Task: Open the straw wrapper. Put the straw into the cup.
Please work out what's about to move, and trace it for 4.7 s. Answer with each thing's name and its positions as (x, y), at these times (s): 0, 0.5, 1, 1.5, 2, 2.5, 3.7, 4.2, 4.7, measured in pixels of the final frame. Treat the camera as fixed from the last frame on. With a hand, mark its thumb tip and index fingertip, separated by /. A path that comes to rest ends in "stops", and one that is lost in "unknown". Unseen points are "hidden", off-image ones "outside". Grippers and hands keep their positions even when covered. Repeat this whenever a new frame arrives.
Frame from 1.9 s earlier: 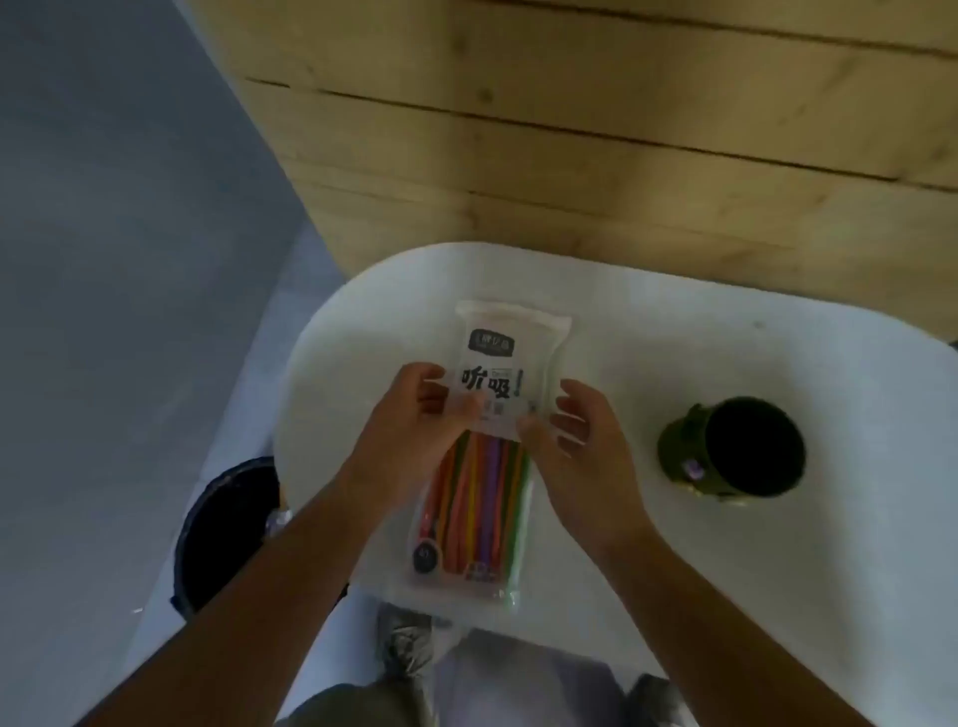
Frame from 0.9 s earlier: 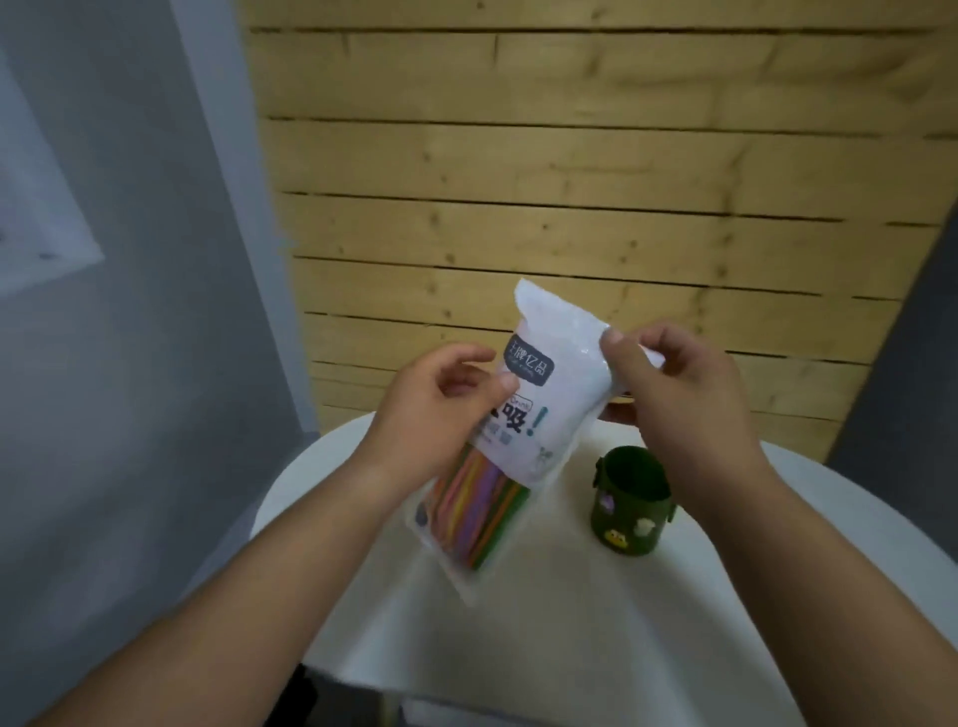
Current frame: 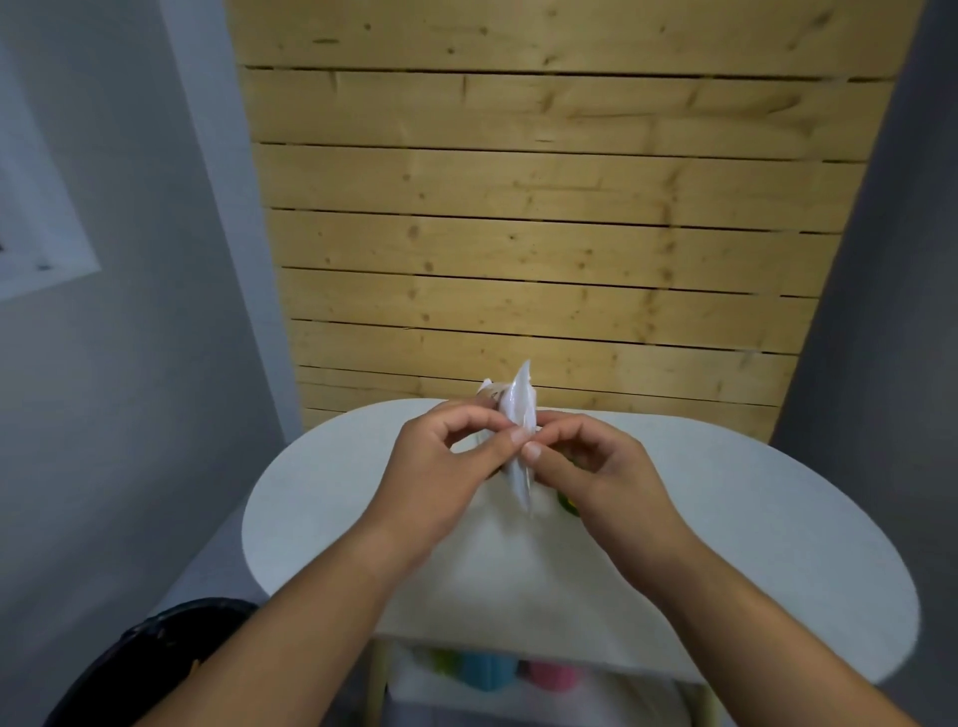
plastic bag of colorful straws: (516, 424) (516, 425) (516, 436) (523, 434) (452, 397) (445, 383) (407, 422) (394, 420) (396, 424)
left hand: (522, 432)/(522, 432) (515, 433)/(528, 436) (498, 435)/(510, 439) (489, 424)/(504, 453) (489, 382)/(491, 374) (502, 392)/(501, 377) (449, 407)/(455, 393) (443, 406)/(448, 394) (443, 409)/(447, 399)
right hand: (524, 451)/(527, 448) (524, 441)/(522, 460) (557, 438)/(563, 447) (588, 409)/(561, 393) (618, 424)/(573, 431) (600, 434)/(575, 437) (617, 403)/(612, 403) (630, 393)/(627, 400) (613, 384)/(606, 395)

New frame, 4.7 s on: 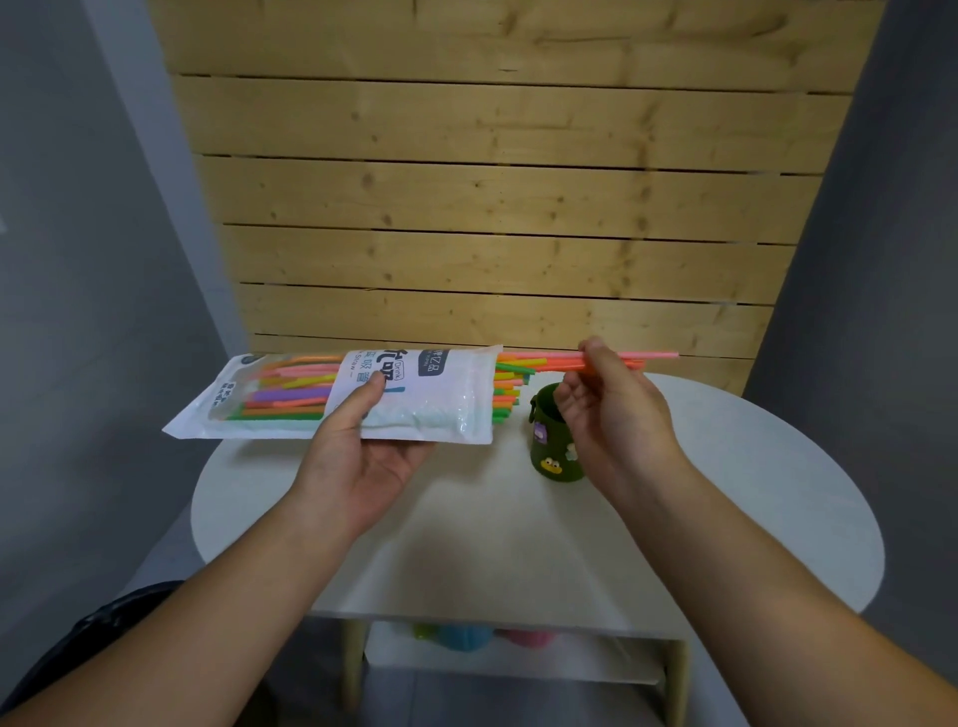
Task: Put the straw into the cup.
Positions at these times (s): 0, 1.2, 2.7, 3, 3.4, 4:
plastic bag of colorful straws: (347, 393) (320, 404) (360, 408) (360, 408) (366, 406) (364, 396)
bunch of orange and pink straws: (546, 361) (642, 366) (671, 368) (639, 364) (632, 365) (645, 362)
left hand: (399, 374)/(405, 363) (375, 379)/(375, 373) (420, 394)/(420, 387) (419, 396)/(421, 389) (422, 394)/(425, 387) (426, 385)/(426, 377)
right hand: (584, 340)/(576, 352) (688, 342)/(668, 354) (676, 331)/(664, 355) (616, 346)/(612, 355) (605, 358)/(606, 373) (628, 379)/(606, 417)

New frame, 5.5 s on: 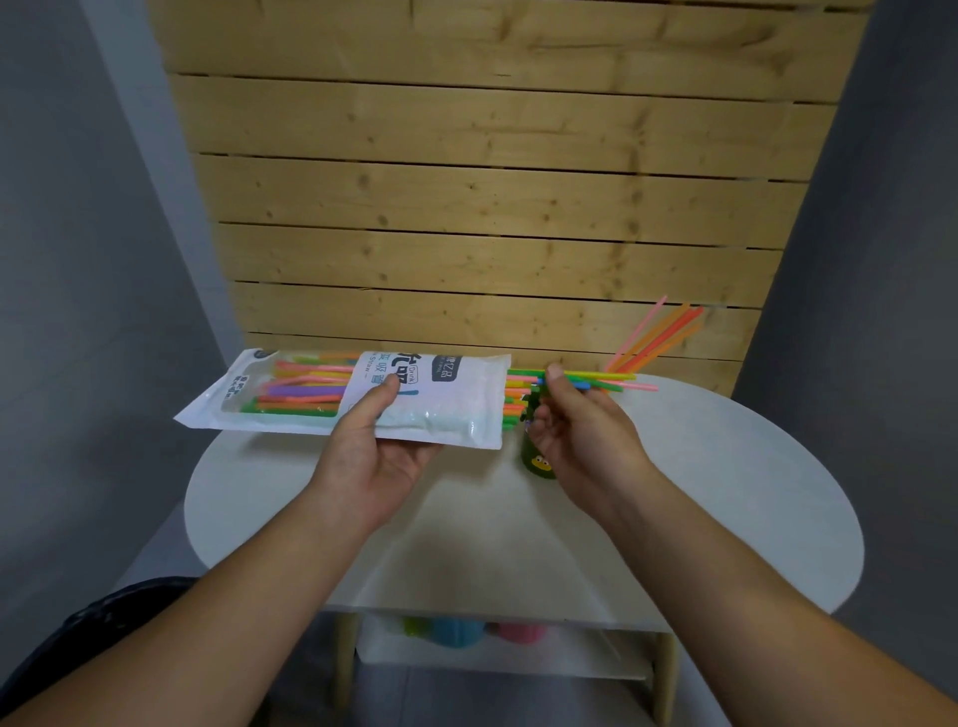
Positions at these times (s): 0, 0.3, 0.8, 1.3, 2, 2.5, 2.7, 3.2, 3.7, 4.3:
plastic bag of colorful straws: (356, 394) (353, 395) (339, 401) (322, 408) (359, 411) (360, 408) (359, 406) (365, 403) stops
bunch of yellow, pink, green and blue straws: (531, 379) (551, 367) (582, 358) (652, 358) (762, 361) (663, 350) (645, 348) (626, 353) (635, 353) (635, 353)
left hand: (413, 379)/(415, 370) (410, 381)/(412, 372) (397, 381)/(398, 373) (382, 384)/(383, 379) (423, 396)/(421, 388) (424, 397)/(424, 389) (422, 393)/(425, 387) (426, 388)/(428, 382) (429, 386)/(430, 378) (430, 385)/(432, 374)
right hand: (547, 368)/(547, 386) (574, 356)/(578, 371) (620, 343)/(613, 353) (698, 338)/(692, 350) (795, 329)/(785, 355) (664, 328)/(664, 341) (645, 330)/(653, 335) (622, 359)/(633, 362) (560, 384)/(554, 410) (541, 388)/(539, 392)

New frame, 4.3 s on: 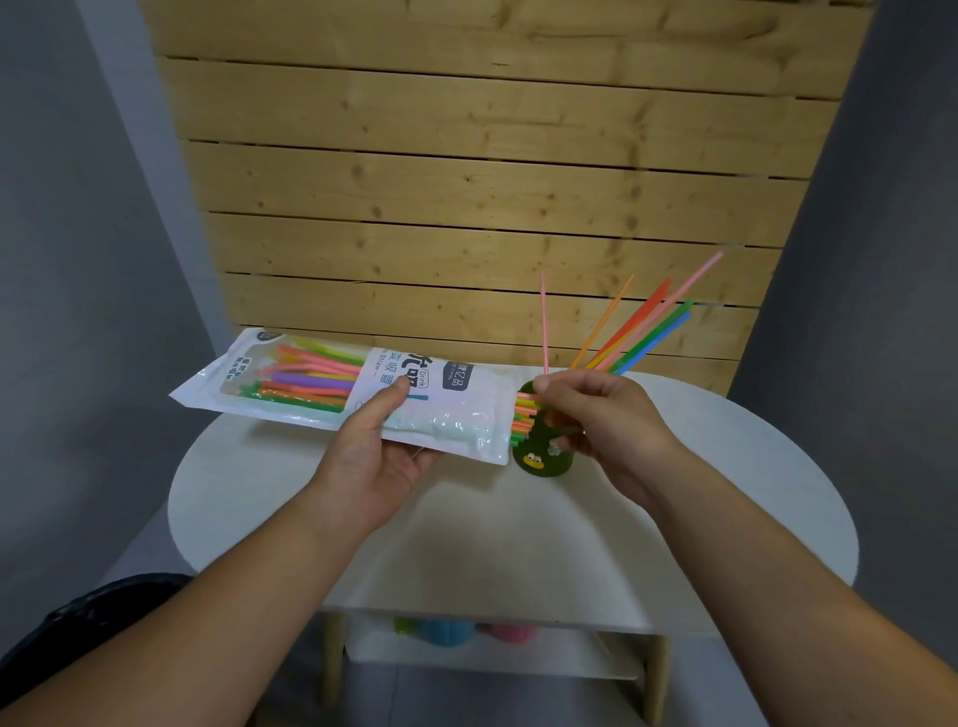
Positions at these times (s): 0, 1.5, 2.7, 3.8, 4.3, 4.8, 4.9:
plastic bag of colorful straws: (358, 391) (349, 395) (333, 399) (340, 412) (349, 411) stops
bunch of green, pink and yellow straws: hidden (522, 371) (550, 357) (747, 343) (657, 355) (619, 356) (619, 357)
left hand: (421, 380)/(424, 369) (408, 377)/(411, 370) (393, 376)/(395, 370) (406, 392)/(404, 384) (413, 394)/(413, 386) stops
right hand: (535, 385)/(534, 389) (546, 346)/(543, 369) (599, 339)/(595, 342) (790, 306)/(782, 313) (663, 320)/(661, 325) (611, 339)/(635, 341) (613, 343)/(653, 343)

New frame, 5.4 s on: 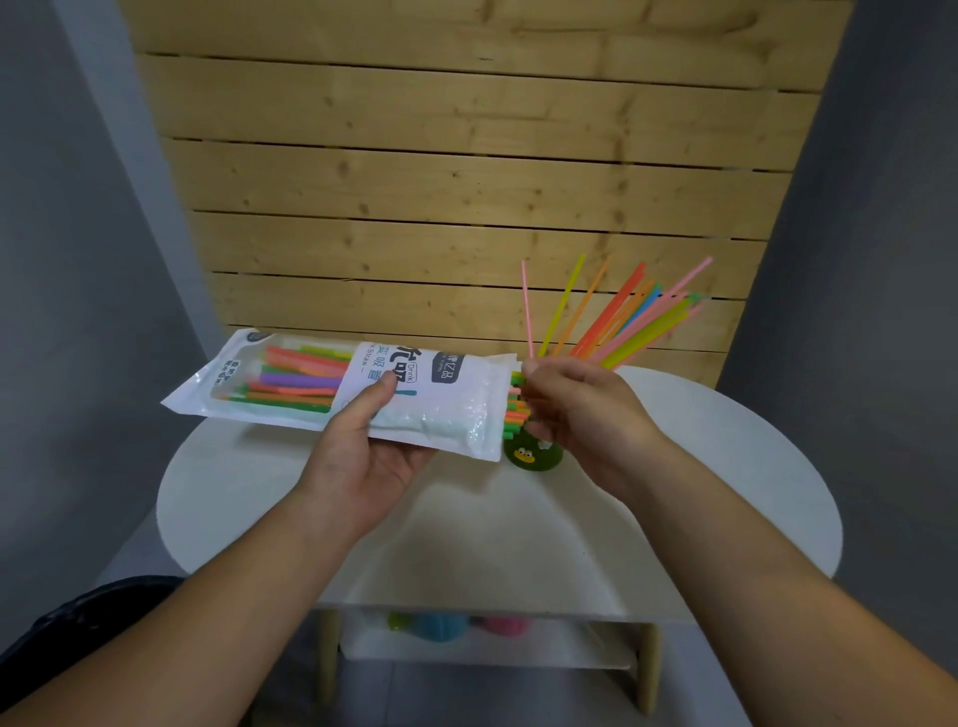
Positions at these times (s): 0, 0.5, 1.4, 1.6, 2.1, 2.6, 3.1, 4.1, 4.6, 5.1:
plastic bag of colorful straws: (350, 391) (355, 388) (339, 385) (339, 390) (305, 392) (326, 392) (328, 385) (322, 388) stops
bunch of yellow, green and pink straws: hidden (520, 390) (516, 371) (520, 367) (679, 332) (614, 350) (629, 366) stops
left hand: (407, 377)/(414, 365) (411, 375)/(415, 362) (397, 366)/(404, 355) (397, 371)/(401, 359) (370, 369)/(371, 357) (386, 375)/(390, 365) stops
right hand: (524, 368)/(517, 376) (518, 388)/(519, 384) (512, 360)/(500, 381) (539, 346)/(519, 353) (711, 299)/(680, 316) (601, 336)/(597, 347) (571, 375)/(585, 408) (518, 383)/(520, 389) (508, 395)/(508, 394) (519, 389)/(520, 383)

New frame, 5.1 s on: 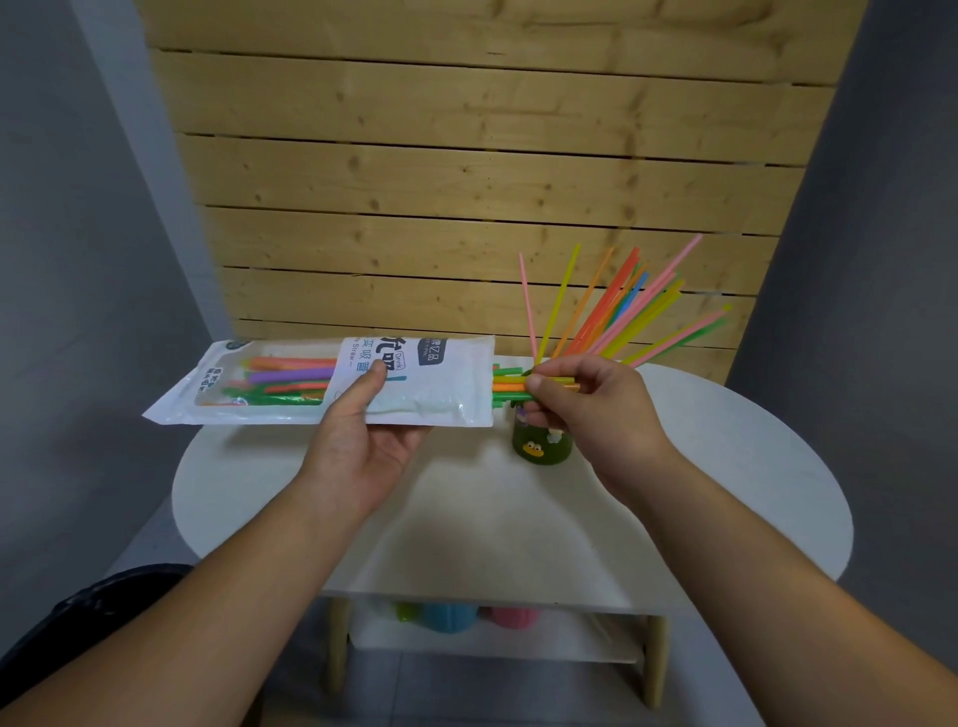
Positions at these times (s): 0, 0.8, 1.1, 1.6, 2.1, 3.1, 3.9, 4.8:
plastic bag of colorful straws: (334, 382) (318, 382) (327, 382) (308, 383) (301, 386) (319, 386) (327, 381) (325, 379)
bunch of orange, yellow and green straws: (513, 387) (505, 374) (510, 376) (538, 361) (634, 348) stops
left hand: (398, 362)/(400, 352) (388, 360)/(382, 351) (395, 364)/(392, 356) (376, 360)/(370, 351) (368, 360)/(364, 350) (386, 364)/(381, 359) (396, 361)/(396, 352) (394, 360)/(393, 351)
right hand: (530, 382)/(531, 376) (528, 367)/(534, 371) (519, 360)/(509, 371) (601, 340)/(587, 348) (710, 319)/(699, 328) (634, 310)/(632, 327) (558, 366)/(559, 392) (557, 369)/(558, 365)

